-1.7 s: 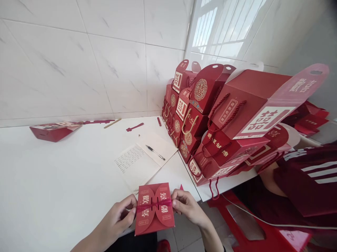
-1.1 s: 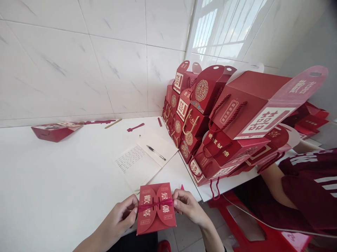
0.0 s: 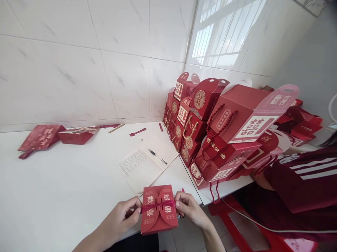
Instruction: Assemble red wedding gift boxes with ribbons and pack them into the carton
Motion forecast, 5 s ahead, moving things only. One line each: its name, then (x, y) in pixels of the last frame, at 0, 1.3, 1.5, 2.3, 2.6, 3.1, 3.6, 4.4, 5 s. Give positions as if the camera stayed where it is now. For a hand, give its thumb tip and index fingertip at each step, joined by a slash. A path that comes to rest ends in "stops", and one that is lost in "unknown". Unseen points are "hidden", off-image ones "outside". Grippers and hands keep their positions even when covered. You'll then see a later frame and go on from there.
small red gift box with ribbon: (159, 209) (159, 215) (157, 218) (156, 223) (157, 220) (157, 216) stops
left hand: (144, 207)/(137, 217) (151, 209)/(143, 219) (151, 210)/(144, 217) (153, 204)/(156, 207) (156, 195)/(159, 199) (162, 194)/(159, 195) (158, 188)/(159, 189) (160, 197)/(163, 199) (158, 194)/(163, 202)
right hand: (176, 203)/(179, 208) (161, 198)/(162, 199) (160, 200)/(158, 196) (159, 200)/(158, 194) (160, 200)/(159, 196) (159, 201)/(162, 188) (160, 201)/(164, 189) (163, 199)/(163, 192) (166, 204)/(162, 204)

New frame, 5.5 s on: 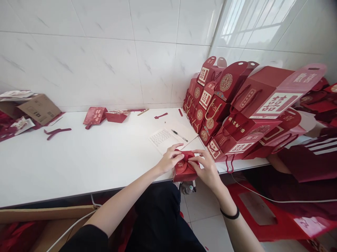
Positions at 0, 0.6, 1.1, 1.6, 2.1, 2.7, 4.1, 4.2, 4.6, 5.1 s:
small red gift box with ribbon: (185, 166) (186, 165) (186, 165) (186, 165) (186, 164) (186, 164) (191, 156) (190, 159) (193, 158) (193, 159)
left hand: (183, 154)/(186, 160) (179, 161)/(178, 159) (181, 157)/(177, 164) (180, 158)/(173, 164) (179, 159)/(173, 164) (178, 156)/(173, 164) unknown
right hand: (192, 159)/(189, 161) (198, 159)/(198, 160) (190, 157)/(195, 167) (194, 158)/(199, 167) (195, 158)/(200, 166) (196, 156)/(200, 165) (200, 152)/(203, 164) (199, 152)/(204, 164) (203, 153)/(207, 162) (202, 155)/(207, 164)

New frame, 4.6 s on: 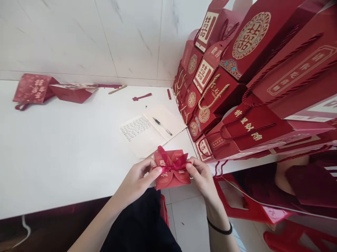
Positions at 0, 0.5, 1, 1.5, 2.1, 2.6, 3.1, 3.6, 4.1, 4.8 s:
small red gift box with ribbon: (172, 169) (172, 170) (172, 170) (172, 170) (170, 174) (159, 180) (156, 181) (154, 178) (156, 178) (155, 174)
left hand: (161, 166)/(151, 176) (160, 166)/(150, 177) (159, 167)/(149, 176) (158, 167)/(148, 177) (161, 173)/(159, 168) (155, 168)/(160, 166) (157, 187)/(157, 157) (152, 167)/(153, 161) (154, 168)/(153, 165) (153, 167)/(153, 168)
right hand: (186, 162)/(190, 173) (185, 165)/(190, 175) (185, 165)/(191, 174) (186, 166)/(191, 175) (185, 168)/(193, 180) (180, 190)/(177, 200) (176, 182)/(176, 186) (160, 194)/(159, 200) (179, 181)/(176, 189) (167, 195)/(168, 204)

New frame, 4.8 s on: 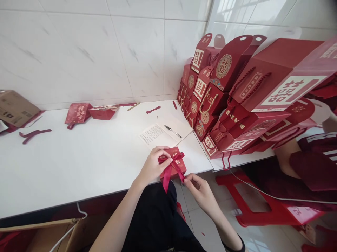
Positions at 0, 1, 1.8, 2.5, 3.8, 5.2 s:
left hand: (171, 158)/(171, 159) (170, 159)/(171, 160) (158, 164)/(158, 161) (161, 157)/(160, 158) (158, 155)/(160, 154) (161, 155)/(157, 162)
right hand: (184, 178)/(186, 187) (163, 182)/(161, 194) (187, 150)/(188, 155) (181, 155)/(181, 152) (182, 155)/(179, 152) (182, 153)/(187, 162)

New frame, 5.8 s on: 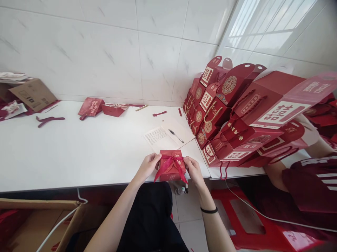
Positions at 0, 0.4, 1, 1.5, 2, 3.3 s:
small red gift box with ribbon: (172, 165) (171, 169) (144, 156) (131, 148) (125, 158) hidden
black and clear pen: (176, 136) (176, 136) (173, 137) (177, 143) (174, 144) (174, 148)
left hand: (160, 153)/(157, 162) (182, 179)/(180, 152) (142, 149)/(147, 137) (106, 137)/(137, 143) (105, 141)/(133, 141) unknown
right hand: (185, 158)/(187, 166) (193, 158)/(192, 163) (174, 137)/(172, 136) (177, 145)/(175, 141) (171, 146)/(171, 144) (172, 150)/(173, 147)

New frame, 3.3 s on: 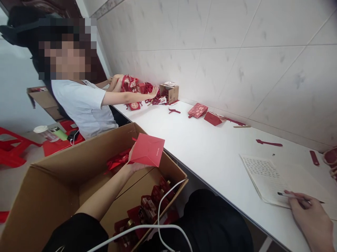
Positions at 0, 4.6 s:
black and clear pen: (300, 198) outside
right hand: (291, 198)/(295, 196) (316, 249)/(305, 237)

